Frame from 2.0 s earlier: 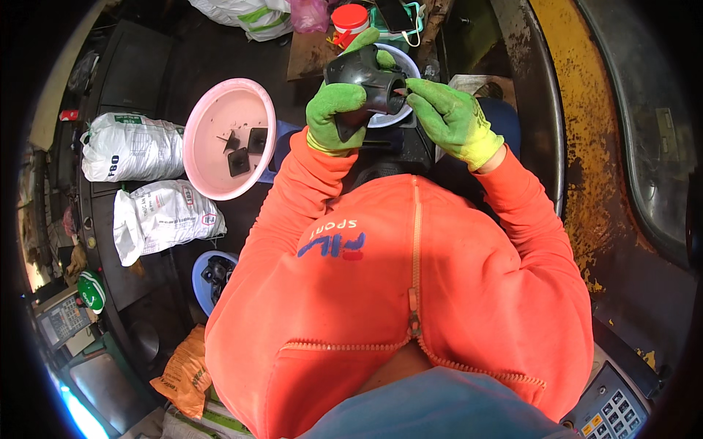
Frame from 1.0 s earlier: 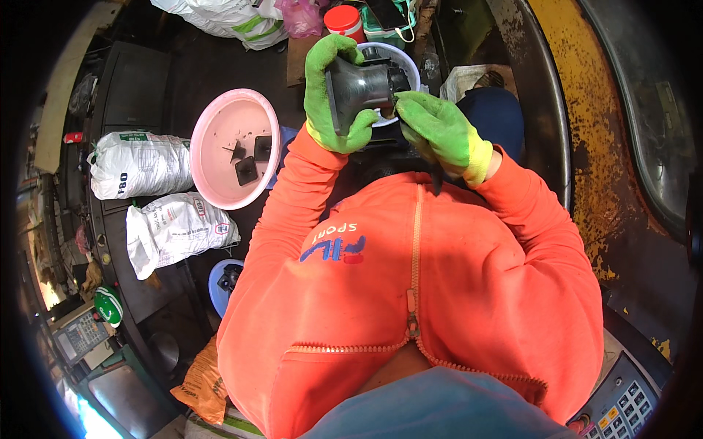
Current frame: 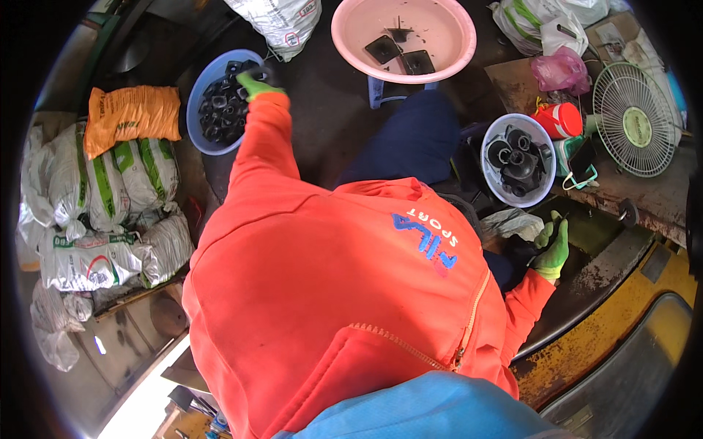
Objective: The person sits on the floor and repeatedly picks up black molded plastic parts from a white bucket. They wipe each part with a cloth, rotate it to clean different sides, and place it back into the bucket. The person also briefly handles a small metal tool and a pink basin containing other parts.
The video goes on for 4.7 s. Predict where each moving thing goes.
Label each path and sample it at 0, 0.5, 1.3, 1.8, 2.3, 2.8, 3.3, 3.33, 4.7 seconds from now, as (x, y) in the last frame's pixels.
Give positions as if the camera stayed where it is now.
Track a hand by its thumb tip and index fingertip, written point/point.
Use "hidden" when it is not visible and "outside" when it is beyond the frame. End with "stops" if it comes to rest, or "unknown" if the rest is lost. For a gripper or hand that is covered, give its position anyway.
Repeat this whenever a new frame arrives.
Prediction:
black plastic horn-shaped part: (521, 168) (521, 168) (552, 208) (561, 224) (552, 239) stops
small trimming knife with black and green handle: (552, 234) (550, 243) (519, 241) hidden hidden hidden hidden hidden hidden
left hand: (247, 74)/(260, 70) (473, 108)/(483, 103) (549, 226)/(570, 204) (560, 246)/(573, 216) (544, 253)/(564, 241) (535, 240)/(564, 247) (547, 246)/(567, 232) (546, 246)/(566, 233) (541, 252)/(564, 242)
right hand: (565, 220)/(553, 211) (569, 231)/(565, 218) (564, 217)/(553, 203) (556, 224)/(561, 206) (518, 223)/(542, 208) (518, 220)/(551, 199) (534, 215)/(556, 214) (531, 215)/(554, 212) (528, 218)/(553, 211)

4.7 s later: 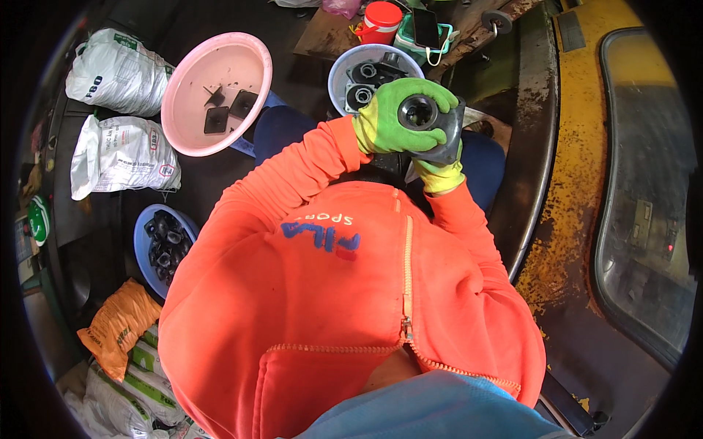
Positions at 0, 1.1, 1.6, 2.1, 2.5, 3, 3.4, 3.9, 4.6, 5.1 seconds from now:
black plastic horn-shaped part: (425, 121) (426, 113) (426, 118) (414, 143) (407, 153) (429, 110) (426, 133) (429, 124) (432, 134) (416, 158)
left hand: (434, 141)/(443, 110) (412, 137)/(453, 103) (440, 138)/(443, 104) (417, 168)/(437, 144) (388, 166)/(435, 160) (446, 133)/(442, 96) (433, 159)/(447, 128) (407, 150)/(456, 115) (439, 156)/(455, 121) (404, 162)/(442, 146)
right hand: (398, 128)/(412, 99) (393, 127)/(406, 91) (404, 124)/(411, 101) (384, 186)/(387, 124) (369, 156)/(386, 113) (418, 115)/(433, 90) (395, 152)/(402, 113) (393, 135)/(410, 96) (403, 143)/(410, 111) (400, 143)/(394, 129)

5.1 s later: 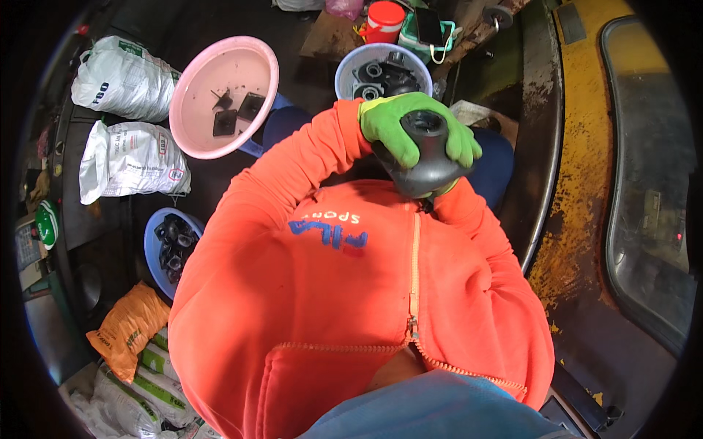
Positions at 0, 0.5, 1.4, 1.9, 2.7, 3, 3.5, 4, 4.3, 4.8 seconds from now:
black plastic horn-shaped part: (424, 150) (378, 56) (435, 109) (436, 118) (432, 114) (432, 115) (430, 119) (433, 113) (430, 119) (426, 139)
left hand: (412, 154)/(449, 138) (363, 46)/(405, 41) (445, 123)/(447, 88) (456, 137)/(455, 99) (443, 141)/(454, 109) (447, 134)/(455, 99) (440, 143)/(451, 112) (445, 140)/(457, 104) (442, 140)/(452, 106) (430, 165)/(450, 137)
right hand: (408, 138)/(402, 125) (462, 119)/(443, 119) (428, 119)/(432, 98) (408, 121)/(421, 93) (408, 133)/(411, 98) (400, 124)/(421, 90) (398, 148)/(403, 106) (406, 129)/(421, 94) (399, 133)/(412, 97) (399, 164)/(399, 124)

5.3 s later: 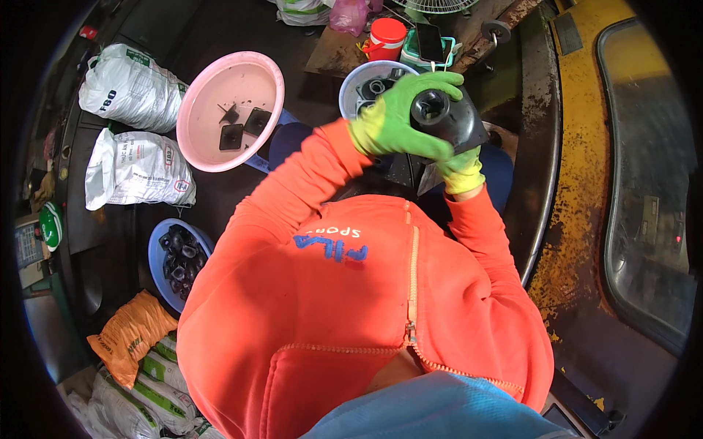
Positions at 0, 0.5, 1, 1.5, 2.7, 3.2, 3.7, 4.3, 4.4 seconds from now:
black plastic horn-shaped part: (442, 116) (434, 157) (362, 72) (373, 78) (411, 117) (404, 108) (387, 129) (382, 124) (382, 123)
small trimming knife with black and green handle: hidden hidden (442, 153) (453, 158) (467, 123) (450, 139) (456, 118) (417, 130) (417, 130)
left hand: (442, 149)/(460, 95) (440, 181)/(457, 148) (409, 84)/(415, 62) (362, 72)/(397, 67) (389, 101)/(412, 98) (413, 118)/(409, 78) (371, 89)/(411, 93) (373, 95)/(404, 77) (374, 96)/(404, 75)
right hand: (413, 130)/(429, 95) (409, 184)/(408, 145) (462, 122)/(443, 121) (465, 134)/(445, 128) (444, 113)/(446, 108) (451, 112)/(443, 102) (444, 112)/(453, 94) (421, 140)/(415, 126) (420, 140)/(415, 127)

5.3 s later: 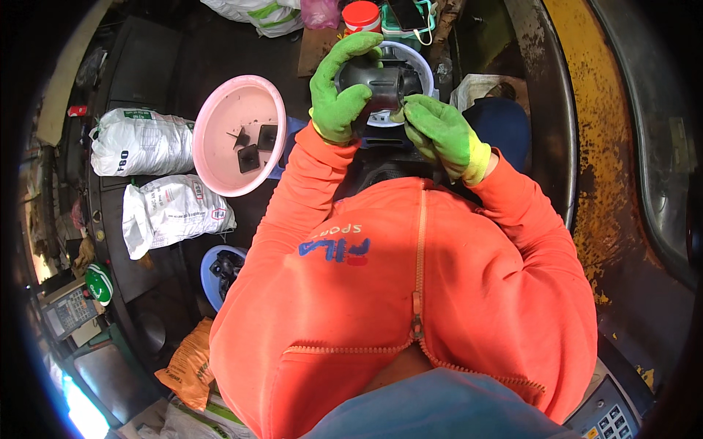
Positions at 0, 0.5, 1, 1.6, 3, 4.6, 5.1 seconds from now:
black plastic horn-shaped part: (371, 87) (367, 84) (380, 117) (366, 95) (376, 86) hidden hidden
black plastic horn-shaped part: hidden hidden hidden hidden hidden (363, 102) (377, 98)
small trimming knife with black and green handle: (415, 130) (431, 109) (403, 109) (408, 95) (450, 156) (461, 111) (453, 113)
left hand: (366, 93)/(371, 42) (372, 102)/(347, 33) (347, 78)/(398, 71) (350, 88)/(378, 50) (386, 110)/(361, 45) (293, 117)/(297, 101) (383, 106)/(375, 94)
right hand: (407, 109)/(395, 119) (424, 81)/(403, 101) (412, 108)/(390, 87) (415, 103)/(406, 86) (440, 79)/(422, 91) (460, 86)/(444, 83) (456, 88)/(441, 90)

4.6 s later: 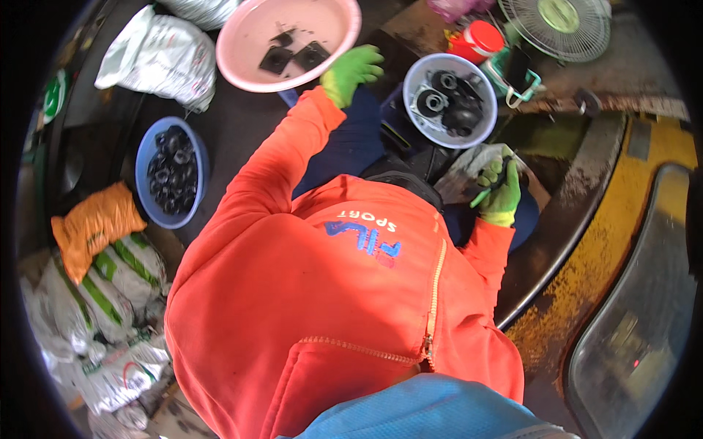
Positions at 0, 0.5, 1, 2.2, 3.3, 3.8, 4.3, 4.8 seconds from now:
black plastic horn-shaped part: (432, 104) (436, 107) (499, 137) (493, 180) (488, 190) (516, 180) (490, 201) (525, 179)
left hand: (364, 61)/(379, 51) (432, 115)/(433, 100) (492, 155)/(504, 117) (491, 193)/(515, 181) (464, 197)/(505, 209) (510, 196)/(531, 167) (471, 220)/(498, 209) (519, 198)/(538, 161)
right hand: (515, 164)/(505, 150) (510, 162)/(497, 151) (477, 149)/(491, 131) (465, 182)/(479, 153) (453, 164)/(477, 140) (481, 162)/(508, 144) (437, 207)/(464, 165) (501, 161)/(519, 142)

